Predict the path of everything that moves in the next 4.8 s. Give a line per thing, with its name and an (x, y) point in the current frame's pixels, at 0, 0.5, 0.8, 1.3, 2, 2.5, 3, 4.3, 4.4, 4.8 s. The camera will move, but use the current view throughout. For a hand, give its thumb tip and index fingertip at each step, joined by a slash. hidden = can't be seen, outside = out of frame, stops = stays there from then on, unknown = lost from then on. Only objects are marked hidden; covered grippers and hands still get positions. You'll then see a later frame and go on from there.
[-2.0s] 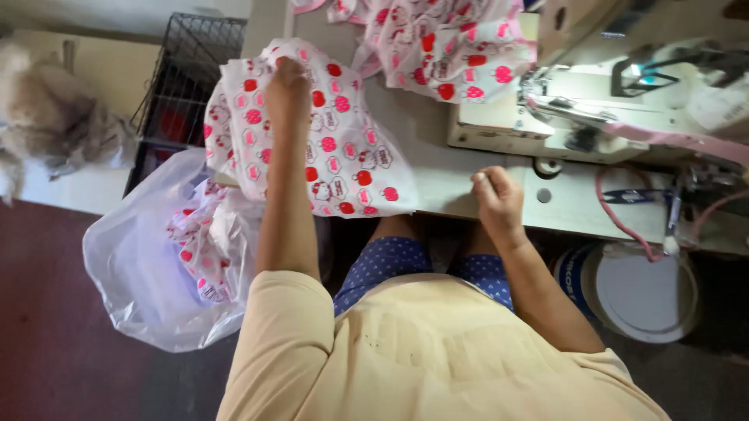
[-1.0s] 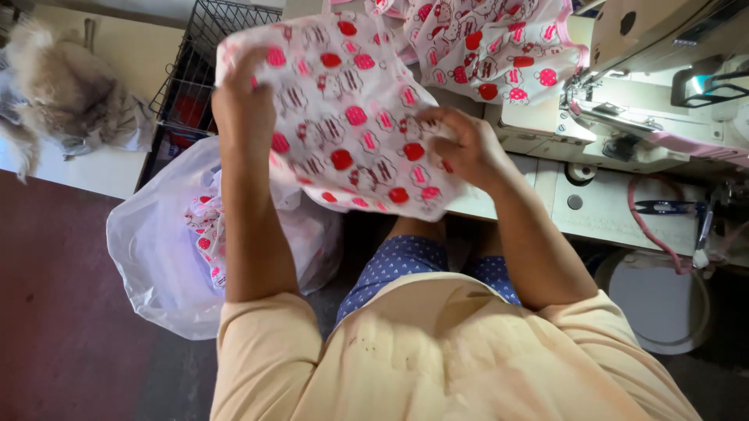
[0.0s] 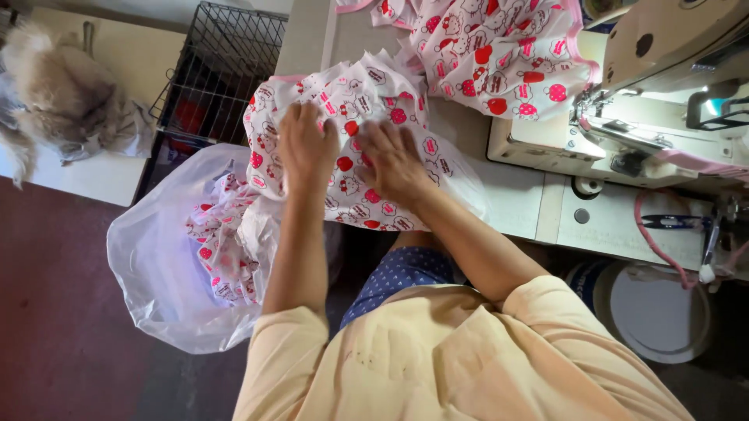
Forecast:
white fabric piece with red and pink print: (351, 152) (357, 157) (422, 169) (437, 171) (459, 180) (498, 169) (533, 145) (511, 80) stops
white fabric piece with red and pink print: hidden hidden hidden hidden hidden hidden hidden (420, 166) (416, 167) (379, 186)
left hand: (327, 125)/(323, 117) (339, 121)/(346, 111) (434, 74)/(452, 41) (547, 159)/(565, 137) (564, 150)/(584, 141) (532, 170)/(554, 166) (522, 117)/(520, 123) (464, 119)/(475, 119) (424, 156)/(436, 144) (303, 211)/(315, 205)
right hand: (355, 173)/(355, 134) (374, 145)/(393, 102) (459, 189)/(454, 175) (518, 207)/(512, 209) (531, 176)/(526, 177) (549, 172)/(549, 174) (565, 168)/(564, 175) (482, 192)/(492, 192) (473, 188)/(481, 189) (366, 220)/(367, 221)

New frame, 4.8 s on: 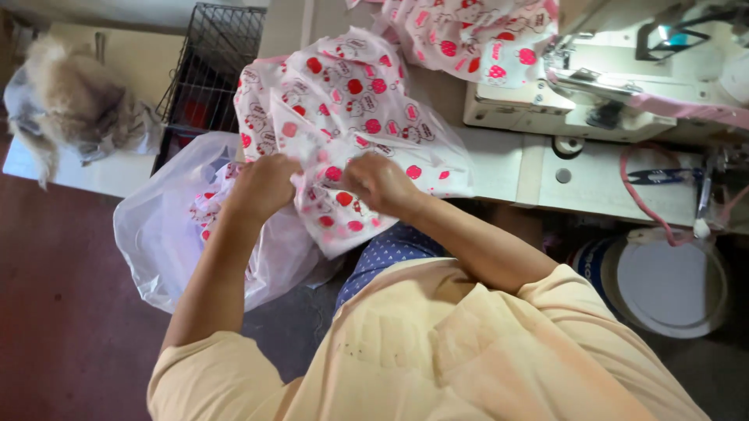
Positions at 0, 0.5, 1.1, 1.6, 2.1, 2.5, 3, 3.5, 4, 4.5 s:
white fabric piece with red and pink print: (357, 152) (337, 137) (327, 138) (318, 138) (427, 135) (433, 144) (460, 133) (513, 122) (510, 61) (488, 37)
left hand: (288, 183)/(301, 177) (279, 160)/(280, 157) (297, 100)/(297, 95) (276, 133)/(264, 135) (509, 109)/(532, 97) (539, 117)/(551, 90) (536, 110)/(547, 101) (480, 156)/(493, 140) (526, 112)/(549, 84) (534, 70)/(530, 29)
right hand: (344, 184)/(345, 185) (377, 144)/(373, 116) (326, 123)/(327, 90) (321, 134)/(326, 127) (490, 160)/(487, 159) (503, 178)/(499, 178) (506, 154)/(505, 155) (549, 132)/(548, 136) (519, 119)/(514, 112) (530, 116)/(522, 123)

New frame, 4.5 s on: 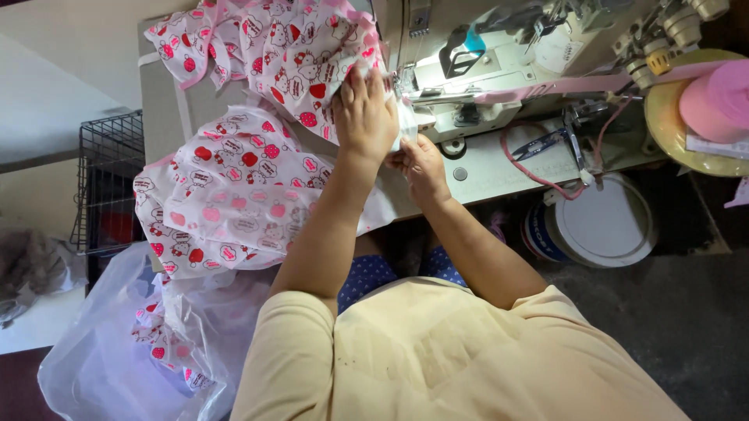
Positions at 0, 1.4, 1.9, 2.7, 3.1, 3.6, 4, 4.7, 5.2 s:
white fabric piece with red and pink print: (246, 193) (245, 208) (316, 208) (333, 171) (341, 175) (365, 178) (385, 149) (352, 116) (339, 95)
left hand: (391, 97)/(371, 66) (197, 185)/(200, 164) (332, 112)/(342, 95) (403, 113)/(398, 98) (396, 132)/(408, 125) (409, 132)/(421, 115) (381, 184)/(392, 166) (397, 142)/(401, 120) (393, 104)/(374, 69)
right hand: (403, 136)/(400, 144) (267, 231)/(269, 205) (370, 201)/(375, 203) (410, 136)/(410, 145) (410, 137)/(403, 148) (405, 170)/(405, 176) (414, 151)/(419, 159) (389, 153)/(391, 150) (402, 135)/(405, 153)

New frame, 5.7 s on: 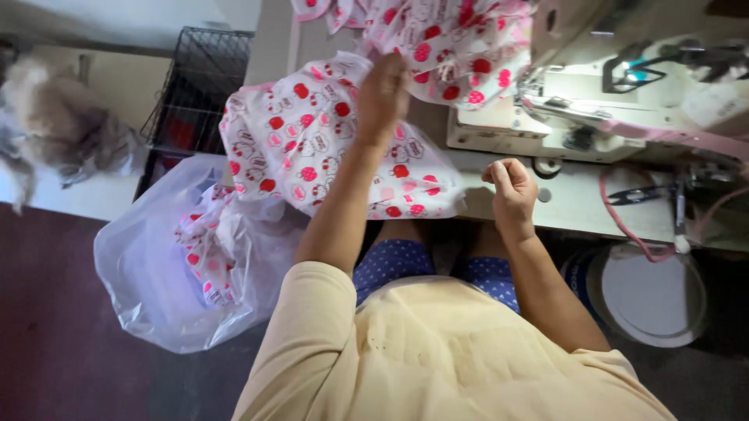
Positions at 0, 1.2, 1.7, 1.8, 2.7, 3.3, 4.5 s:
white fabric piece with red and pink print: (339, 146) (342, 166) (368, 175) (378, 183) (416, 176) (442, 160) (471, 97)
left hand: (406, 72)/(407, 59) (326, 131)/(312, 128) (355, 129)/(385, 114) (382, 143)/(399, 135) (512, 149)/(522, 119) (503, 139)/(522, 127) (502, 130)/(512, 94)
right hand: (497, 164)/(490, 173) (391, 169)/(402, 166) (396, 151)/(399, 152) (396, 158)/(394, 145) (500, 172)/(493, 177) (478, 181)/(478, 179) (504, 139)/(501, 149)

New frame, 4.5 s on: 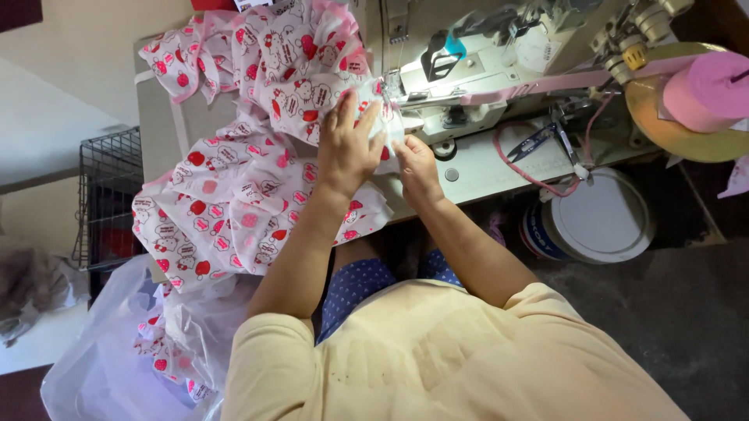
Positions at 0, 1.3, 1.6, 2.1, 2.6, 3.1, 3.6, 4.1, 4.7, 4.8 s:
white fabric piece with red and pink print: (339, 117) (317, 110) (317, 110) (317, 110) (317, 110) (317, 110) hidden hidden hidden hidden
white fabric piece with red and pink print: (258, 199) (288, 223) (261, 233) (263, 221) (318, 191) (319, 197) (345, 183) (364, 181) (370, 154) (362, 122)
left hand: (382, 133)/(377, 100) (224, 241)/(228, 227) (228, 246)/(234, 234) (252, 212)/(253, 196) (325, 111)/(339, 92) (391, 151)/(391, 128) (389, 130)/(398, 123) (389, 130)/(400, 121) (349, 144)/(362, 145) (351, 102)/(325, 71)
right hand: (393, 139)/(394, 148) (390, 253)/(388, 247) (275, 237)/(270, 221) (287, 197)/(288, 179) (383, 157)/(389, 166) (396, 185)/(396, 189) (401, 143)/(404, 152) (405, 150)/(406, 154) (414, 144)/(416, 149) (406, 138)/(406, 149)

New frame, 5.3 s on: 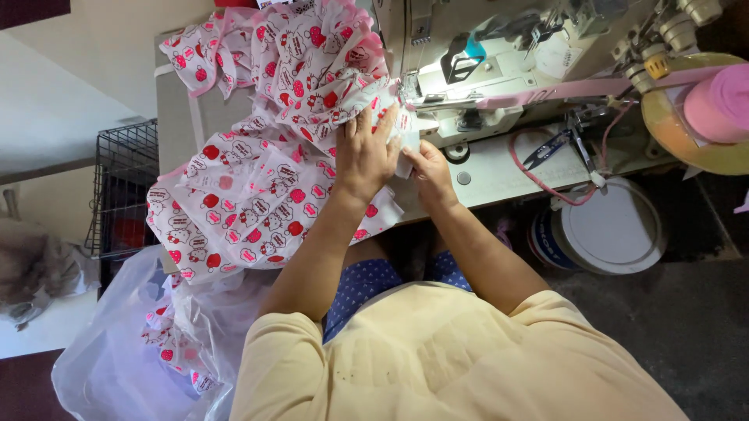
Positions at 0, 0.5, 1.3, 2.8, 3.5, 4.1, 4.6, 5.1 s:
white fabric piece with red and pink print: (351, 111) (335, 93) (346, 85) stops
white fabric piece with red and pink print: (263, 199) (263, 199) (263, 207) (245, 197) (258, 210) (274, 197) (268, 194) (337, 193)
left hand: (397, 140)/(393, 109) (388, 83)/(362, 55) (250, 177)/(251, 169) (181, 133)/(176, 133) (220, 174)/(222, 154) (251, 139)/(249, 133) (212, 139)/(225, 143) (394, 122)/(405, 109)
right hand: (402, 145)/(403, 149) (419, 144)/(413, 159) (324, 195)/(320, 184) (290, 133)/(280, 122) (297, 165)/(286, 153) (291, 164)/(286, 142) (289, 149)/(288, 157) (404, 167)/(411, 172)

